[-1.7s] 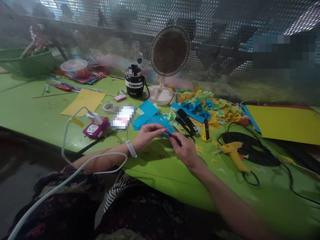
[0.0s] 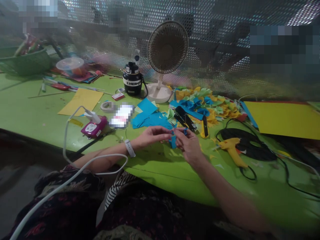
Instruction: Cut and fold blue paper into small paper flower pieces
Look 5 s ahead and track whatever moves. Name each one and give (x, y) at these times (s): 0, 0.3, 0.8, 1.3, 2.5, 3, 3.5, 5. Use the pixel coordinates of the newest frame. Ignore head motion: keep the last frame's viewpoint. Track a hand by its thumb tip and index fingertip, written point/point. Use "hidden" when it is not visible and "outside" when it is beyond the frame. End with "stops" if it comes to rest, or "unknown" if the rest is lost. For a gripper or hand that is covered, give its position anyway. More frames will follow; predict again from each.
blue paper flower piece: (176, 133) (174, 133) (174, 134) (173, 132) (170, 132) (169, 134) (169, 134) (167, 132)
left hand: (169, 135)/(171, 134) (170, 133)/(169, 135) (171, 138)/(170, 138) (168, 132)/(168, 132) (167, 131)/(167, 131) (168, 133)/(165, 133) (168, 134)/(164, 134) (166, 129)/(164, 129)
right hand: (173, 129)/(175, 132) (174, 130)/(175, 132) (172, 131)/(178, 134) (176, 128)/(176, 132) (172, 131)/(174, 142) unknown

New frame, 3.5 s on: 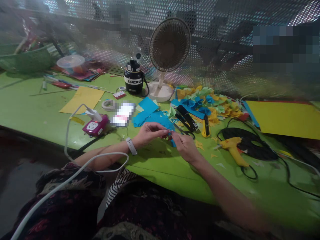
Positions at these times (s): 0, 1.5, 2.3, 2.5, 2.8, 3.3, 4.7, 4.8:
blue paper flower piece: (170, 133) (169, 131) (170, 132) (170, 132) (169, 132) (168, 132) (163, 127) (162, 126)
left hand: (169, 132)/(165, 133) (167, 128)/(166, 128) (168, 131)/(167, 130) (168, 132)/(164, 133) (168, 131)/(165, 130) (168, 128)/(163, 130) (160, 116)/(156, 122) (158, 114)/(155, 119)
right hand: (170, 133)/(171, 143) (170, 135)/(163, 133) (171, 134)/(166, 135) (168, 137)/(165, 135) (170, 135)/(167, 133) (168, 138)/(166, 131) (168, 137)/(170, 138) (173, 133)/(173, 134)

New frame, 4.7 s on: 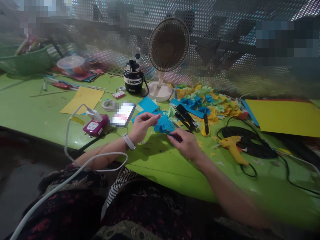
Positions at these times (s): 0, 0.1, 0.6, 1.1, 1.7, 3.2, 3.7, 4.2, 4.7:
blue paper flower piece: (163, 127) (162, 125) (168, 130) (171, 138) (171, 141) (165, 126) (165, 125) (165, 126) (171, 133)
left hand: (160, 115)/(156, 121) (158, 113)/(155, 119) (168, 131)/(163, 131) (169, 142)/(167, 140) (169, 145)/(168, 143) (160, 127)/(157, 125) (159, 123)/(156, 120) (159, 123)/(160, 123) (167, 136)/(169, 135)
right hand: (168, 136)/(170, 138) (173, 133)/(173, 133) (198, 129)/(201, 132) (174, 141)/(170, 137) (173, 142)/(168, 142) (221, 128)/(222, 125) (173, 143)/(170, 146) (168, 146)/(167, 148) (173, 138)/(173, 141)

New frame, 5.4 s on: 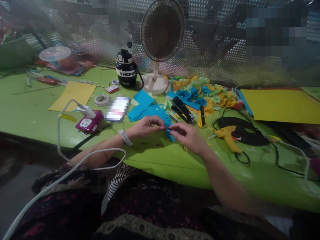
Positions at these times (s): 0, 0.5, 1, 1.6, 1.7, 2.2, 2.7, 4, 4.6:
right hand: (171, 132)/(169, 131) (168, 133)/(170, 132) (170, 131)/(171, 132) (170, 131)/(170, 133) (171, 130)/(171, 132) (171, 130)/(170, 132) (171, 130)/(171, 132) (173, 128)/(175, 126) (172, 128)/(174, 124)

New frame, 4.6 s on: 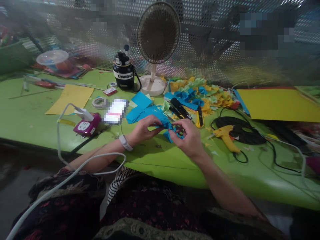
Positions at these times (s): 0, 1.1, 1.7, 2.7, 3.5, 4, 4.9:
right hand: (170, 130)/(172, 125) (172, 128)/(170, 125) (171, 127)/(169, 128) (170, 128)/(169, 126) (171, 128)/(170, 130) (170, 128)/(170, 130) (176, 125)/(176, 126)

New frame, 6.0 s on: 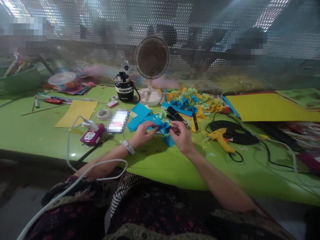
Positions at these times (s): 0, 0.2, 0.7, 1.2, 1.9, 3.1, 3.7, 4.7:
blue paper flower piece: (164, 128) (163, 128) (190, 94) (182, 99) stops
left hand: (158, 128)/(157, 129) (158, 128)/(156, 130) (157, 125)/(155, 128) (164, 141)/(163, 143) (165, 142)/(163, 145) (158, 126)/(158, 126) (154, 118)/(159, 125) (161, 131)/(163, 131)
right hand: (170, 129)/(170, 123) (169, 130)/(168, 124) (191, 99)/(193, 99) (154, 117)/(154, 115) (153, 121)/(156, 122) (164, 135)/(156, 131) (162, 127)/(164, 129) (163, 127)/(166, 128)

